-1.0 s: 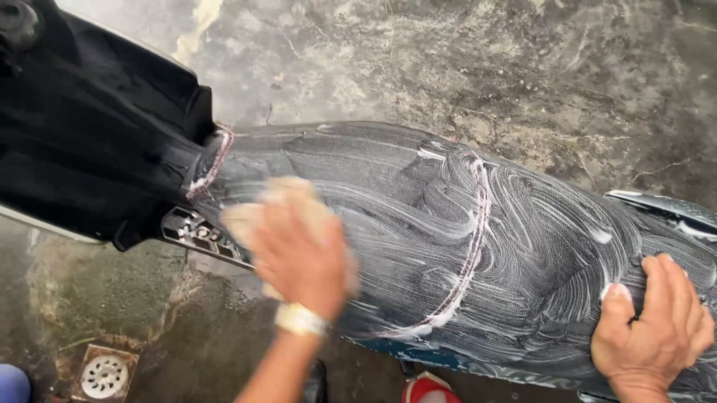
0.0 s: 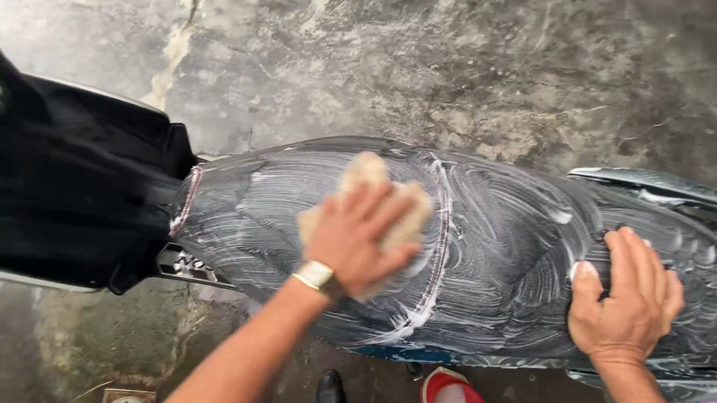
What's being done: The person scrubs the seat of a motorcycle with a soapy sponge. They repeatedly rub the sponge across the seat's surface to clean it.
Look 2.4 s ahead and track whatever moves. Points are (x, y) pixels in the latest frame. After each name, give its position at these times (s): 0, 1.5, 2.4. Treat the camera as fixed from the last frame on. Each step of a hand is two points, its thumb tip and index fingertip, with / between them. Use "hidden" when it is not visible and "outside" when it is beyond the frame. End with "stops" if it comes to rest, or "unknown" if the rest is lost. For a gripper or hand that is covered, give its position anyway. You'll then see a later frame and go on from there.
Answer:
beige soapy sponge cloth: (366, 215) (376, 245) (387, 235)
left hand: (395, 226)/(383, 186) (402, 252)/(389, 210) (413, 253)/(400, 203)

